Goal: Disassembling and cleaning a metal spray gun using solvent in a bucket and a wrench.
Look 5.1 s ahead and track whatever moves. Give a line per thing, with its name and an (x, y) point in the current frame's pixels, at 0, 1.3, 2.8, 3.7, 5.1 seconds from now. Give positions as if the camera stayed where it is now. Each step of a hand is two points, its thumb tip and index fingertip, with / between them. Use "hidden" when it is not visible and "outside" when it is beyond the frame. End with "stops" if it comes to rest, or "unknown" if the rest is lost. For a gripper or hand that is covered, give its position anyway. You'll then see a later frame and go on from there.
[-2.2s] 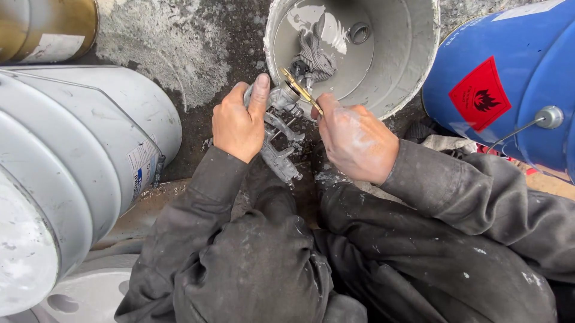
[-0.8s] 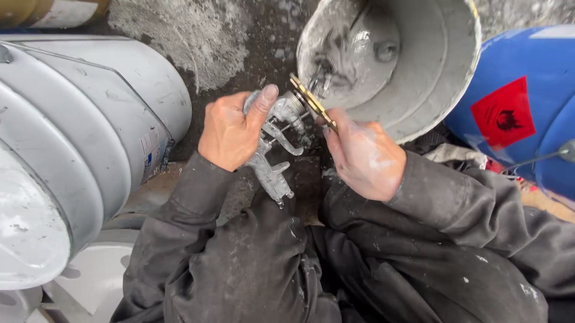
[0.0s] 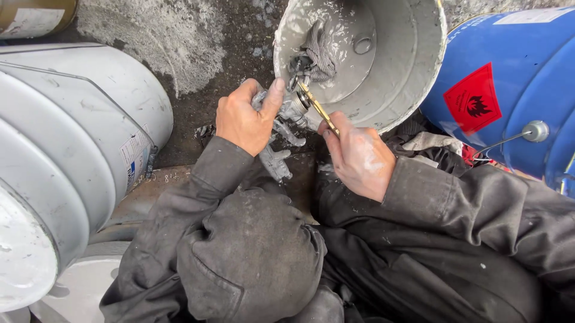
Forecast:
metal spray gun: (277, 126) (290, 113) (259, 169) (278, 175) (280, 171)
flat brass-colored wrench: (318, 108) (319, 108) (293, 151) (292, 164) (286, 164)
left hand: (280, 81)/(262, 111) (274, 75)/(272, 102) (267, 133)/(260, 146) (285, 147)/(276, 147) (281, 143)/(276, 147)
right hand: (330, 133)/(324, 130) (327, 127)/(328, 125) (295, 168)/(298, 163) (294, 176)/(302, 177) (292, 174)/(295, 173)

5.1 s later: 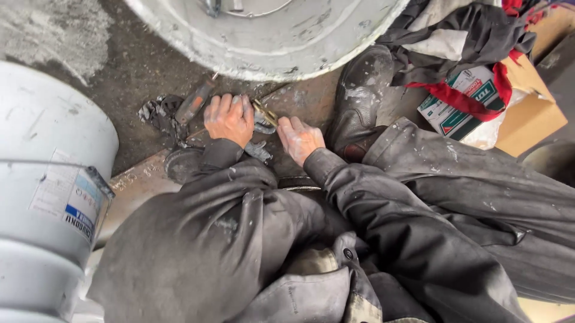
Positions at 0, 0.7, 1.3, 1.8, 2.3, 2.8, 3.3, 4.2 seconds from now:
metal spray gun: (259, 130) (255, 130) (254, 136) (259, 130) (251, 140) (254, 155) (227, 196) (195, 213)
flat brass-colored wrench: (268, 116) (262, 117) (261, 120) (267, 114) (260, 126) (269, 136) (265, 196) (273, 215)
left hand: (244, 93)/(241, 99) (243, 95)/(239, 104) (242, 96)/(239, 106) (250, 96)/(246, 93) (243, 113)/(240, 110) (255, 127)/(239, 136) (245, 200)/(241, 180) (213, 225)/(207, 202)
right hand: (278, 125)/(283, 123) (275, 130)/(280, 130) (274, 128)/(281, 129) (278, 124)/(285, 123) (269, 139)/(275, 133) (279, 144)/(286, 142) (281, 203)/(283, 183) (275, 238)/(285, 231)

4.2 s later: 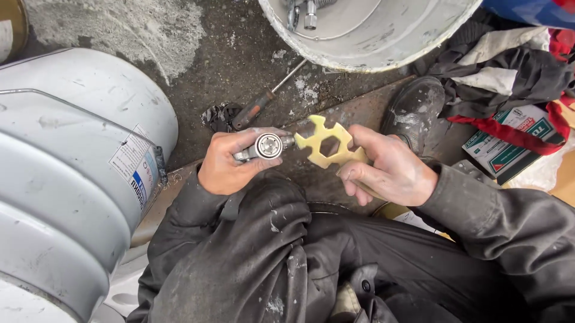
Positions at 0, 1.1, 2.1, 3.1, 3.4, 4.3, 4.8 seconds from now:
metal spray gun: (266, 148) (281, 154) (288, 164) (299, 177) (297, 177) (291, 146) (295, 121)
flat brass-colored wrench: (340, 151) (332, 154) (360, 147) (340, 157) (337, 161) (329, 145) (315, 185)
left hand: (279, 162)/(278, 139) (294, 169)/(292, 149) (287, 166)/(299, 156) (287, 187)/(296, 173) (290, 189)/(298, 172) (313, 158)/(300, 142) (298, 140)/(299, 141)
right hand: (340, 172)/(348, 169) (341, 159)/(332, 169) (367, 156)/(366, 166) (350, 166)/(340, 173) (348, 173)/(335, 177) (334, 160)/(333, 150) (336, 183)/(330, 176)

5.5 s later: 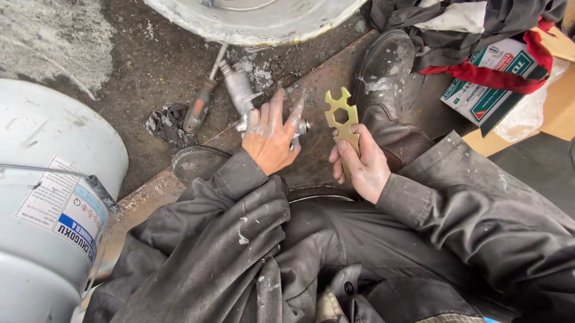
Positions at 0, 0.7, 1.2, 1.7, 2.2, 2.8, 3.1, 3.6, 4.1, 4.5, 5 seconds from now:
metal spray gun: (247, 103) (267, 105) (286, 92) (300, 86) (303, 83) (307, 81) (303, 84) (296, 89) (294, 98) (292, 95) (277, 131)
flat brass-colored wrench: (344, 126) (312, 156) (293, 148) (283, 143) (282, 138) (280, 136) (285, 135) (281, 142) (281, 143) (282, 140) (278, 149)
left hand: (291, 136)/(296, 98) (289, 149)/(293, 146) (273, 101)/(283, 86) (290, 99)/(297, 68) (294, 97)/(301, 67) (294, 96)/(303, 68) (301, 78)/(295, 71) (289, 76)/(282, 65) (286, 87)/(281, 75) (285, 85)/(279, 84) (278, 88)/(269, 90)
right hand: (343, 140)/(340, 135) (331, 154)/(330, 150) (318, 147)/(303, 136) (303, 148)/(293, 131) (302, 141)/(301, 131) (302, 139)/(304, 132) (301, 137)/(306, 137) (293, 146)/(301, 145) (296, 145)/(300, 141) (298, 141)/(301, 138) (299, 146)/(300, 141)

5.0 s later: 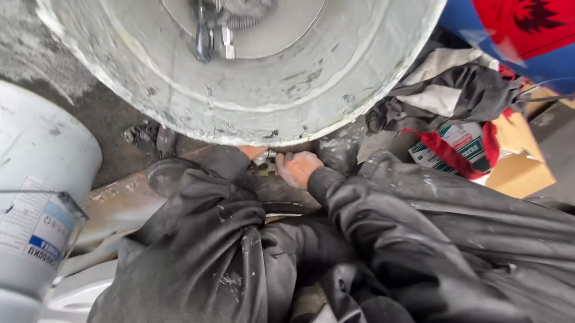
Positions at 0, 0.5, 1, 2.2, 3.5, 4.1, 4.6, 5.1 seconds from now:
metal spray gun: (267, 154) (285, 111) (292, 110) (290, 117) (292, 121) (288, 122) (280, 138) (272, 207)
flat brass-colored wrench: (268, 168) (273, 167) (276, 157) (277, 157) (274, 156) (269, 157) (281, 179) (326, 208)
left hand: (267, 112)/(259, 113) (272, 94)/(273, 85) (281, 96)/(280, 85) (284, 109)/(280, 101) (286, 110)/(286, 98) (284, 112)/(282, 101) (277, 119)/(287, 88) (269, 220)/(282, 187)
right hand: (288, 164)/(289, 159) (292, 167)/(298, 165) (294, 161)/(299, 161) (295, 160)/(297, 155) (291, 160)/(295, 152) (290, 160)/(293, 154) (298, 186)/(310, 180) (329, 240)/(335, 250)

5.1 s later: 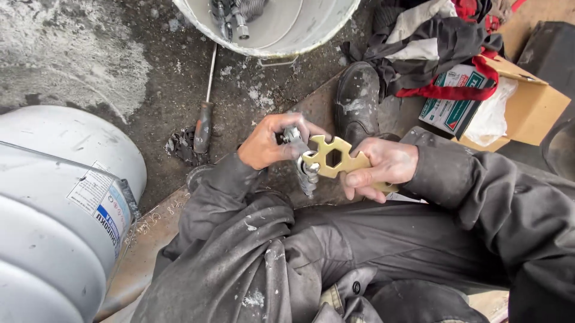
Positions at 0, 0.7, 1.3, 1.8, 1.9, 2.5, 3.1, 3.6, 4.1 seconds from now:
metal spray gun: (300, 157) (309, 184) (196, 205) (132, 212) (131, 208) (163, 190) (157, 201) (156, 199) (117, 197)
flat brass-colored wrench: (343, 161) (380, 154) (316, 35) (282, 108) (249, 119) (237, 146) (250, 140) (268, 127) (351, 75)
left hand: (299, 159)/(305, 147) (296, 216)/(309, 130) (215, 208)/(176, 190) (150, 231)/(112, 223) (154, 227)/(114, 222) (177, 207)/(139, 201) (177, 221)/(145, 208) (177, 214)/(142, 210) (89, 210)/(87, 213)
right hand: (349, 186)/(356, 199) (403, 192)/(403, 199) (361, 86)/(355, 80) (302, 129)/(311, 135) (274, 144)/(285, 153) (263, 174)/(291, 183) (270, 163)/(299, 168) (285, 158)/(304, 161) (369, 87)/(377, 75)

